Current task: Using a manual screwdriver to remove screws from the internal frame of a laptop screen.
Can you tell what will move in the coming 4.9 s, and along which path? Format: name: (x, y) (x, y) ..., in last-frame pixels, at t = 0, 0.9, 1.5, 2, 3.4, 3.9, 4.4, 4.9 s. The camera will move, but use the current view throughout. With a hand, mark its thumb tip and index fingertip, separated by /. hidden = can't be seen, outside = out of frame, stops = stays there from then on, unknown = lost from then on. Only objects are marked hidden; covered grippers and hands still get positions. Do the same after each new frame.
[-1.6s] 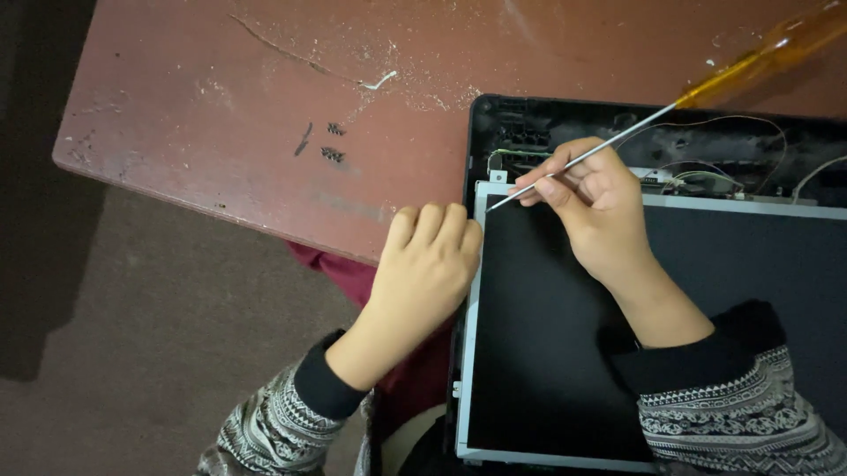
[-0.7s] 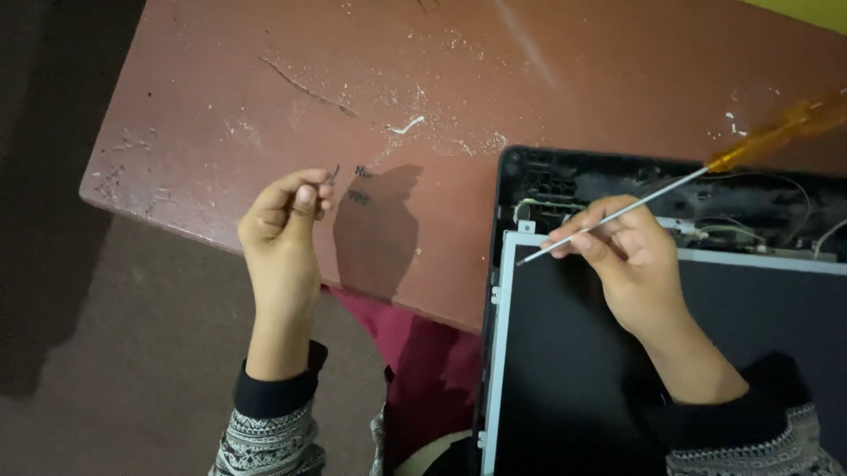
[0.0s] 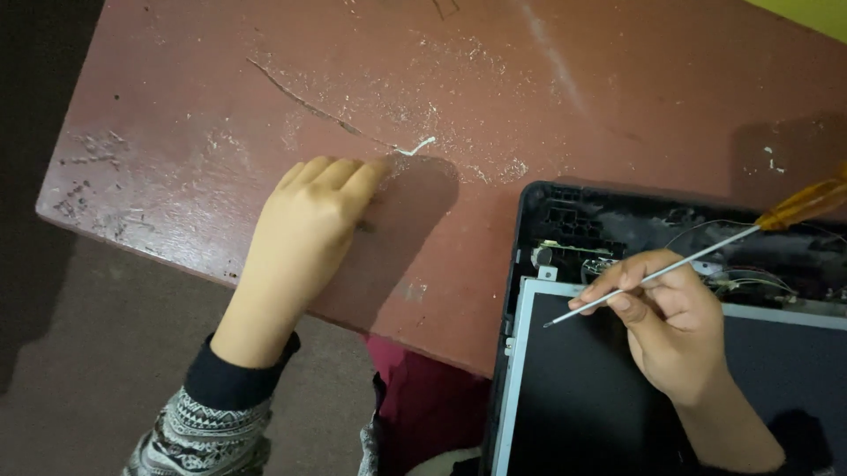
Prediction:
left hand: (347, 203)/(381, 169) (355, 191)/(363, 201) (369, 188)/(371, 201) (380, 216)/(384, 232) (332, 183)/(350, 205) (327, 189)/(342, 205) (329, 181)/(368, 180) (353, 190)/(362, 206)

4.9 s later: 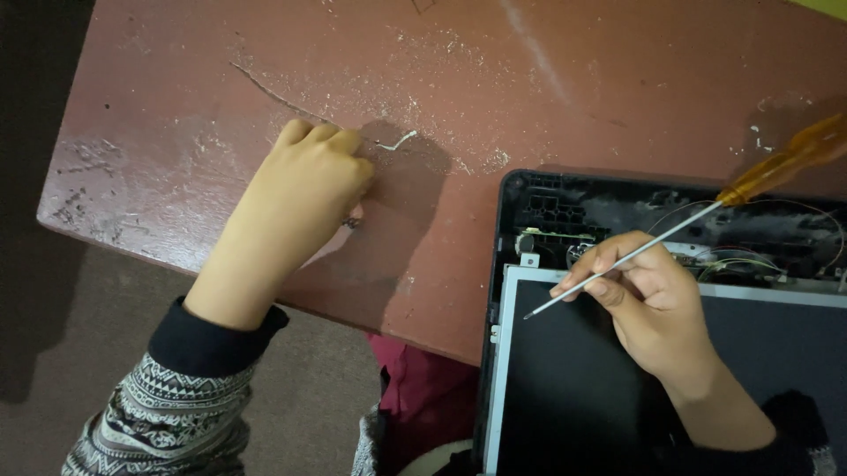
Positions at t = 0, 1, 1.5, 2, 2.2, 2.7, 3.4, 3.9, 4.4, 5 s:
long screwdriver with orange handle: (712, 206) (710, 206) (711, 207) (711, 207) (711, 208) (712, 207) (711, 207) (709, 210) (703, 213) (696, 217)
left hand: (335, 191)/(344, 207) (331, 178)/(347, 194) (334, 169)/(359, 178) (337, 182)/(328, 199) (329, 182)/(339, 203) (317, 186)/(318, 204) (350, 187)/(338, 200) (342, 193)/(325, 201) (338, 204)/(343, 203) (315, 199)/(336, 200)

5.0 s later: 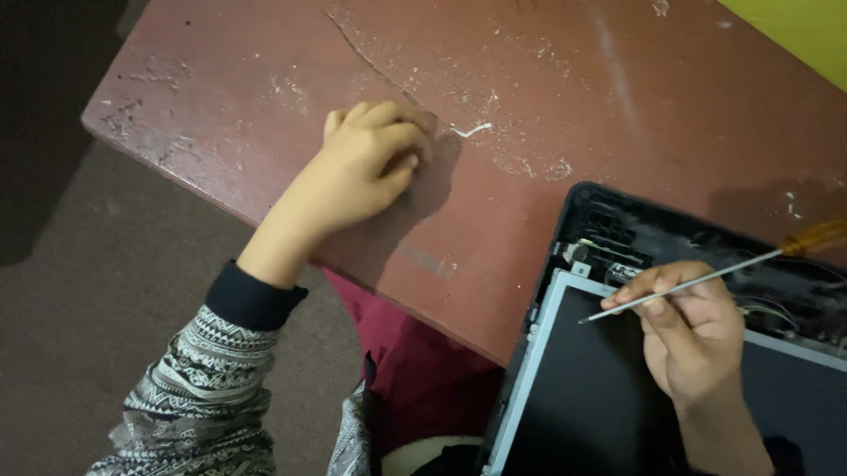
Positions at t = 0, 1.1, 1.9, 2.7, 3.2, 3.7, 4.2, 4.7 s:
long screwdriver with orange handle: (770, 255) (788, 348) (716, 299) (615, 351) (638, 375) (606, 426) (657, 360) (766, 293)
laptop with exposed screen frame: (735, 416) (721, 419) (700, 404) stops
left hand: (402, 163)/(421, 169) (541, 432)/(504, 360) (785, 390)/outside outside/(708, 342) (656, 430)/(690, 395) (689, 456)/(618, 433) (657, 391)/(683, 389) (561, 338)/(574, 330)
right hand: (648, 301)/(655, 289) (624, 327)/(630, 324) (588, 341)/(591, 334) (581, 348)/(549, 323) (602, 347)/(548, 339) (557, 338)/(552, 343) (563, 341)/(553, 329) (581, 307)/(582, 301)

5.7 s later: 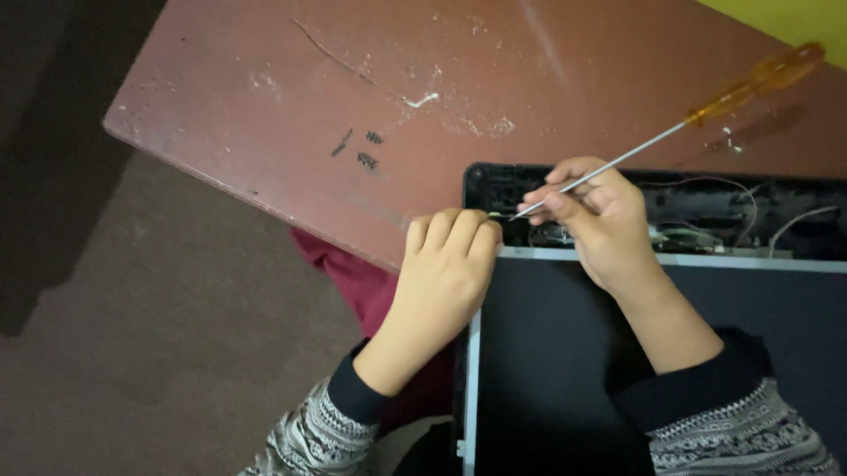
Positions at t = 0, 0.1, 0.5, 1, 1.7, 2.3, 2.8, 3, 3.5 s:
long screwdriver with orange handle: (678, 127) (679, 129) (685, 121) (696, 107) (698, 105) (700, 104) (609, 169) (646, 167) outside
laptop with exposed screen frame: (682, 350) (682, 350) (682, 350) (682, 350) (682, 350) (682, 350) (666, 330) (648, 323) (672, 329)
left hand: (495, 242)/(492, 237) (465, 220)/(471, 228) (370, 128)/(361, 120) (369, 118)/(360, 129) (377, 133)/(366, 136) (332, 182)/(344, 190) (493, 384)/(481, 379) (472, 376)/(470, 363) (497, 262)/(467, 209)
right hand: (549, 195)/(551, 178) (559, 189)/(562, 173) (550, 191)/(557, 177) (566, 188)/(574, 173) (563, 185)/(569, 174) (563, 175)/(568, 168) (515, 186)/(513, 182) (545, 178)/(545, 177) (794, 470)/(758, 442)

